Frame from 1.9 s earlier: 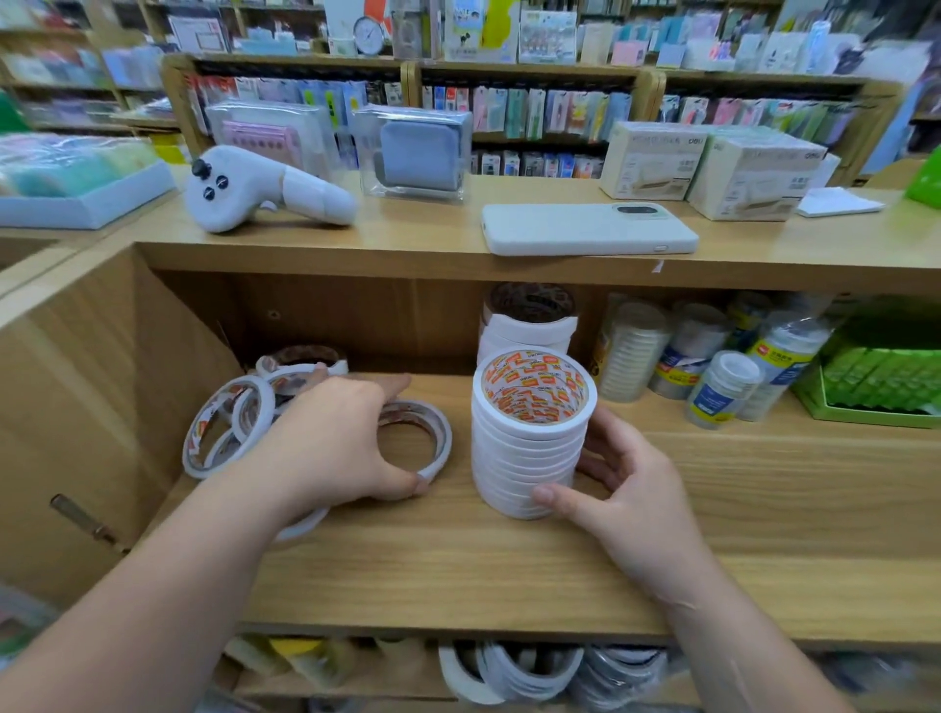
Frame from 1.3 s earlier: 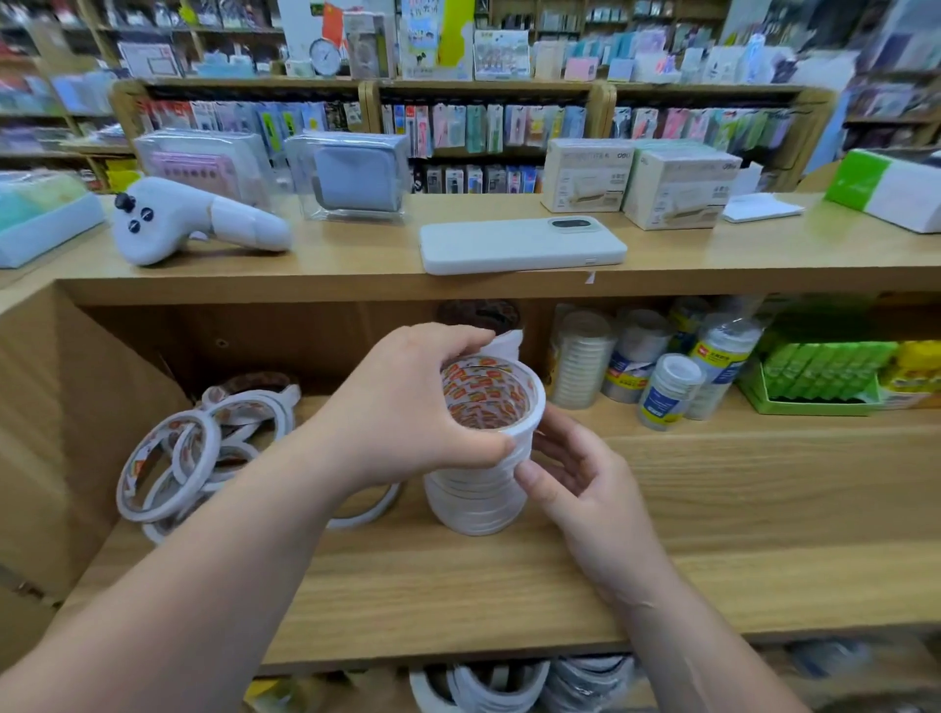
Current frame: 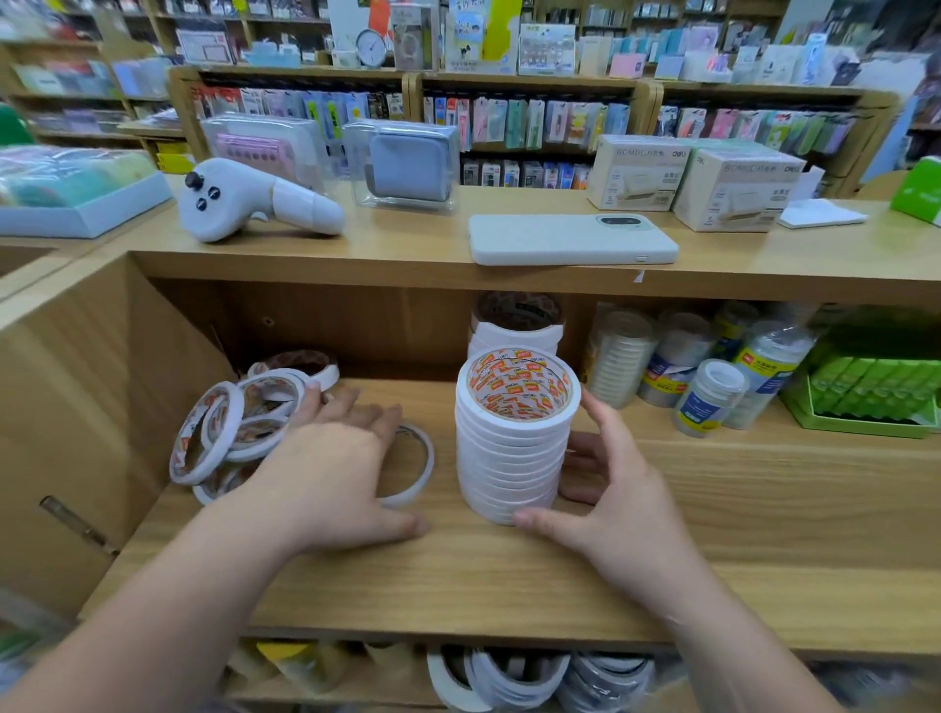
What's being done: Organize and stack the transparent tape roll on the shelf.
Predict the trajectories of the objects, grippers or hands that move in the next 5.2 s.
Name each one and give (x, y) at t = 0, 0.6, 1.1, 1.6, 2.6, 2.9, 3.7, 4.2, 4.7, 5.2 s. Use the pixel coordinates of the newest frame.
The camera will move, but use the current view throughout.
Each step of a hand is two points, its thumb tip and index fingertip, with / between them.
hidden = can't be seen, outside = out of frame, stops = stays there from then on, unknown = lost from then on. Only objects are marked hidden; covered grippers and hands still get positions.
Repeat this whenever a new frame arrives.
tall stack of white tape rolls: (513, 438) (435, 404) (409, 354) stops
thin white tape roll: (518, 387) (432, 351) (405, 310) (397, 312) hidden hidden hidden hidden hidden hidden
thin white tape roll: (387, 465) (294, 444) (259, 462) (382, 503) (444, 487) (453, 488) (485, 515) (468, 508) (478, 498) hidden
thin white tape roll: (206, 432) (206, 432) (206, 432) (206, 432) (218, 421) (260, 369) (476, 497) (469, 493) (480, 487) hidden
thin white tape roll: (257, 413) (257, 413) (257, 413) (257, 413) (257, 413) (257, 413) (257, 413) (267, 410) (297, 384) (476, 479)
left hand: (430, 518)/(402, 395) (328, 502)/(305, 390) (302, 526)/(282, 412) (425, 550)/(416, 401) (218, 426)/(228, 408) (265, 423)/(276, 427) (490, 561)/(461, 417) (321, 429)/(232, 372) (344, 417)/(253, 323) (514, 548)/(476, 400)
right hand: (513, 529)/(570, 387) (428, 473)/(470, 401) (404, 410)/(416, 369) (438, 468)/(436, 459) (431, 543)/(461, 425) (439, 545)/(477, 406) (502, 566)/(522, 416) (464, 567)/(486, 416) (471, 563)/(505, 407) (502, 543)/(516, 419)

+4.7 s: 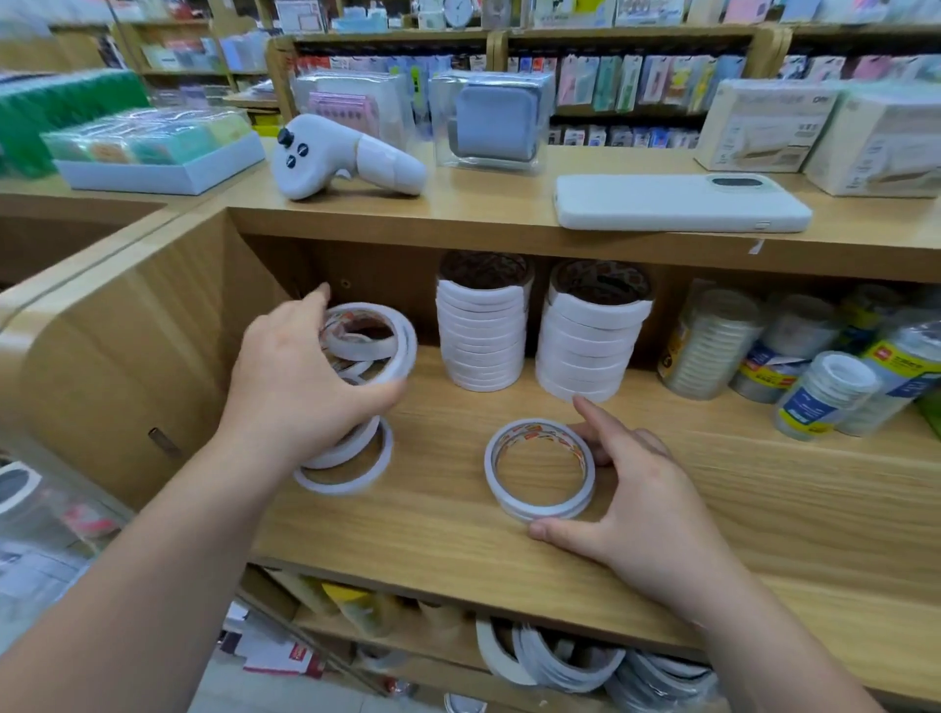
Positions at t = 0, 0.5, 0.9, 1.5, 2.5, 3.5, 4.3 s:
thin white tape roll: (365, 347) (537, 457) (531, 460) (529, 451) (536, 452) (537, 456) (642, 454)
wide white tape roll: (338, 434) (338, 434) (338, 434) (338, 434) (338, 434) (327, 417) (508, 466)
left hand: (408, 382)/(326, 284) (574, 533)/(542, 376) (546, 524)/(464, 391) (538, 517)/(486, 377) (536, 530)/(510, 378) (372, 449)/(300, 366) (538, 504)/(484, 375)
right hand: (527, 542)/(573, 385) (560, 526)/(584, 399) (576, 490)/(592, 420) (572, 493)/(584, 431) (548, 536)/(559, 392) (540, 545)/(557, 403) (623, 531)/(666, 409)

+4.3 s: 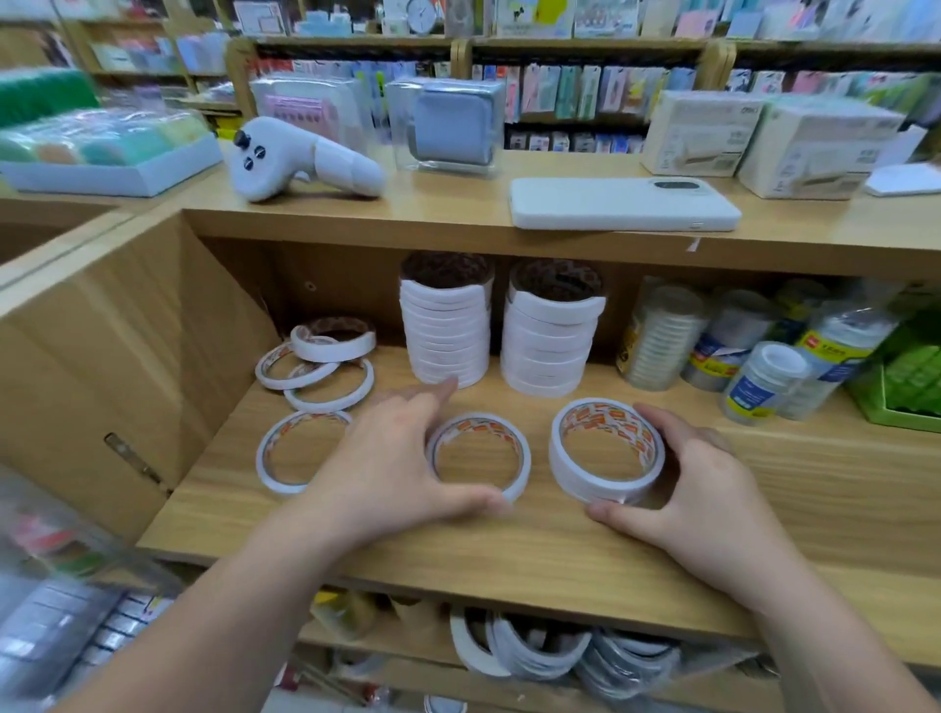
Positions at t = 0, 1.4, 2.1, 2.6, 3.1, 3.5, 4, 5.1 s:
thin white tape roll: (607, 445) (594, 448) (597, 447) (671, 475) hidden hidden hidden hidden
wide white tape roll: (332, 340) (486, 444) (485, 452) stops
thin white tape roll: (306, 451) (306, 451) (316, 451) (424, 429) (743, 495) (740, 497) (727, 493) (726, 492)
pair of thin white tape rolls: (313, 375) (313, 375) (313, 375) (313, 375) (313, 375) (313, 375) (313, 375) (353, 383)
left hand: (506, 495)/(455, 373) (513, 501)/(464, 367) (365, 461)/(285, 400) (464, 449)/(385, 348) (756, 547)/(704, 396) (750, 574)/(700, 402) (725, 570)/(656, 387) (432, 420)/(362, 337)
right hand: (589, 519)/(628, 403) (571, 511)/(628, 401) (572, 513)/(627, 409) (660, 553)/(689, 420) (720, 594)/(711, 456) (745, 575)/(716, 451) (738, 582)/(724, 425) (733, 584)/(705, 449)

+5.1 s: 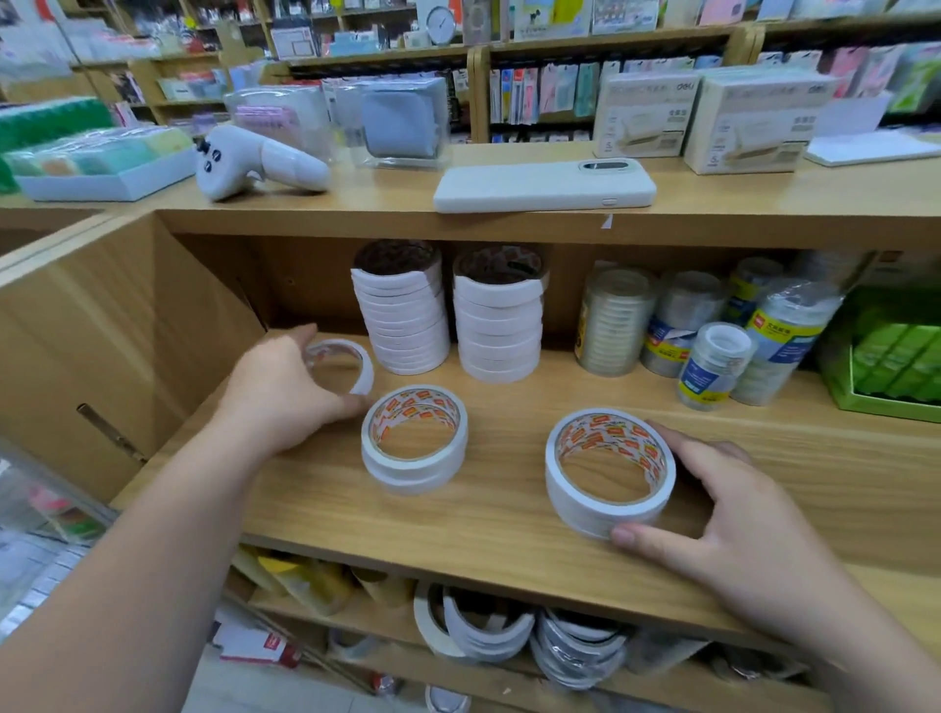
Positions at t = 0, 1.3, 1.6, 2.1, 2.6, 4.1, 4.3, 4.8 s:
pair of thin white tape rolls: (326, 373) (595, 444) (589, 441) (592, 440) (598, 443) (295, 390) (293, 390) (276, 390)
left hand: (371, 401)/(312, 325) (642, 509)/(561, 364) (543, 399)/(572, 390) (609, 526)/(560, 393) (609, 545)/(568, 386) (282, 464)/(260, 332) (276, 466)/(251, 321) (252, 453)/(249, 345)
right hand: (615, 553)/(621, 426) (664, 502)/(662, 403) (683, 401)/(627, 380) (602, 524)/(618, 412) (586, 552)/(605, 425) (302, 462)/(350, 352) (285, 458)/(326, 358) (245, 446)/(324, 361)

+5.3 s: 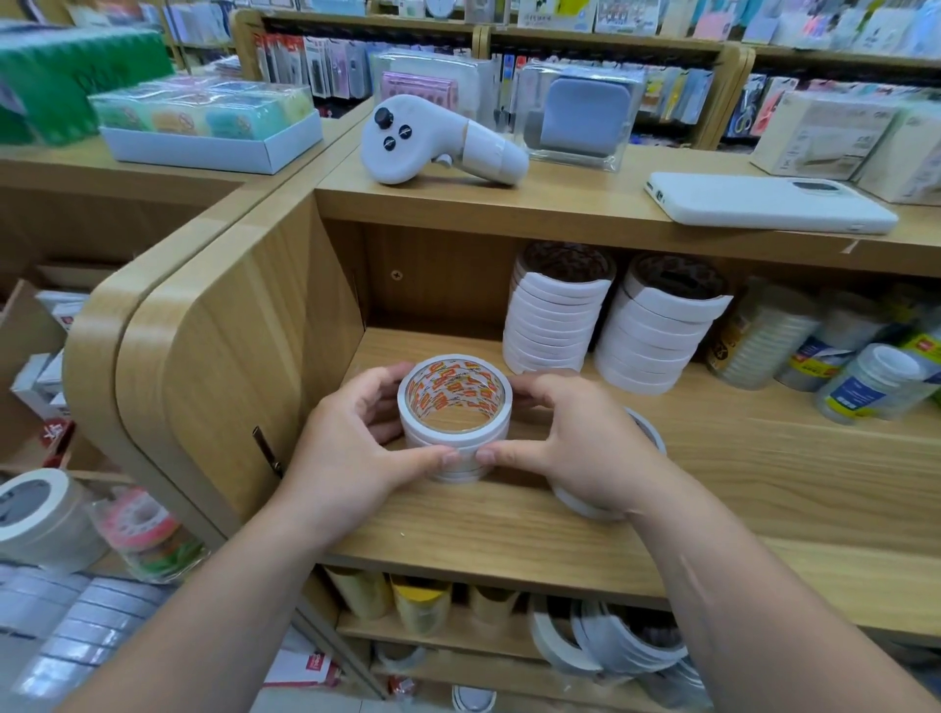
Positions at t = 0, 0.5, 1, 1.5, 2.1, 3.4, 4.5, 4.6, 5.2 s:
wide white tape roll: (607, 473) (607, 473) (619, 468) (627, 451) (627, 450) (704, 392) (737, 337) (730, 338) (694, 311)
wide white tape roll: (615, 447) (615, 447) (624, 450) (630, 431) (632, 431) (708, 366) (740, 310) (735, 311) (697, 286)
pair of thin white tape rolls: (454, 400) (456, 397) (459, 337) (464, 305) (465, 305) (481, 307) stops
left hand: (466, 468)/(421, 372) (480, 490)/(394, 360) (483, 405)/(434, 330) (488, 367)/(435, 323) (470, 341)/(424, 310) (699, 431)/(662, 333) (738, 363)/(674, 294) (724, 356)/(682, 294) (685, 312)/(633, 281)
right hand: (475, 458)/(487, 381) (492, 467)/(526, 337) (608, 532)/(630, 422) (605, 513)/(643, 383) (603, 511)/(648, 380) (714, 450)/(757, 335) (744, 367)/(802, 291) (733, 369)/(795, 291) (709, 321)/(734, 282)

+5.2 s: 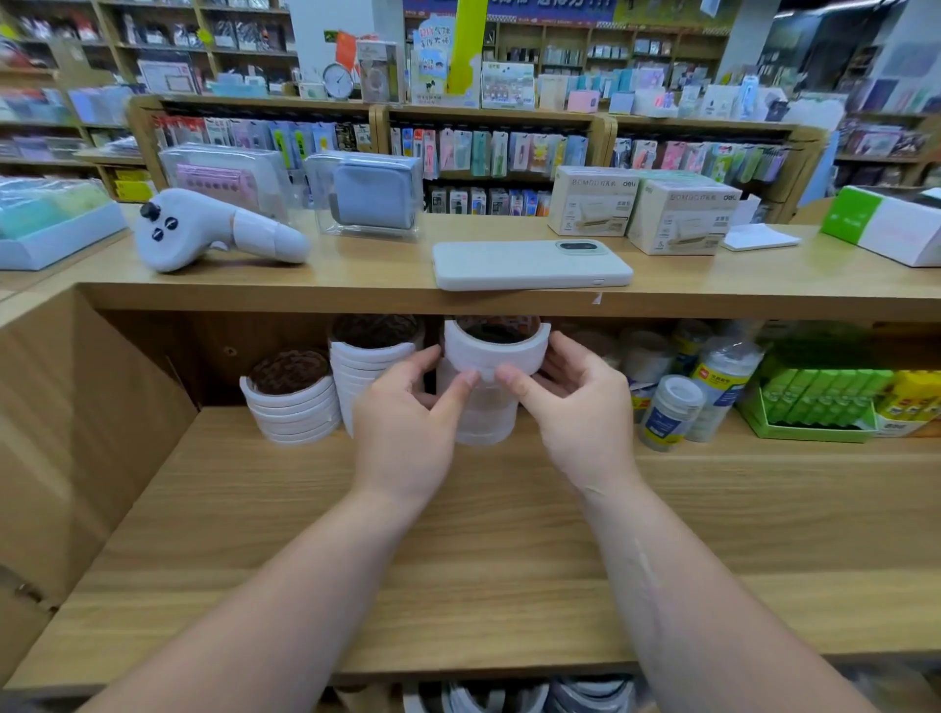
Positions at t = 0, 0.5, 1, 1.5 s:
wide white tape roll: (496, 360) (486, 349) (476, 347) (477, 348)
wide white tape roll: (496, 337) (486, 329) (476, 329) (477, 330)
right hand: (496, 371)/(524, 331) (501, 352)/(511, 360) (489, 360)/(512, 363) (490, 376)/(524, 352)

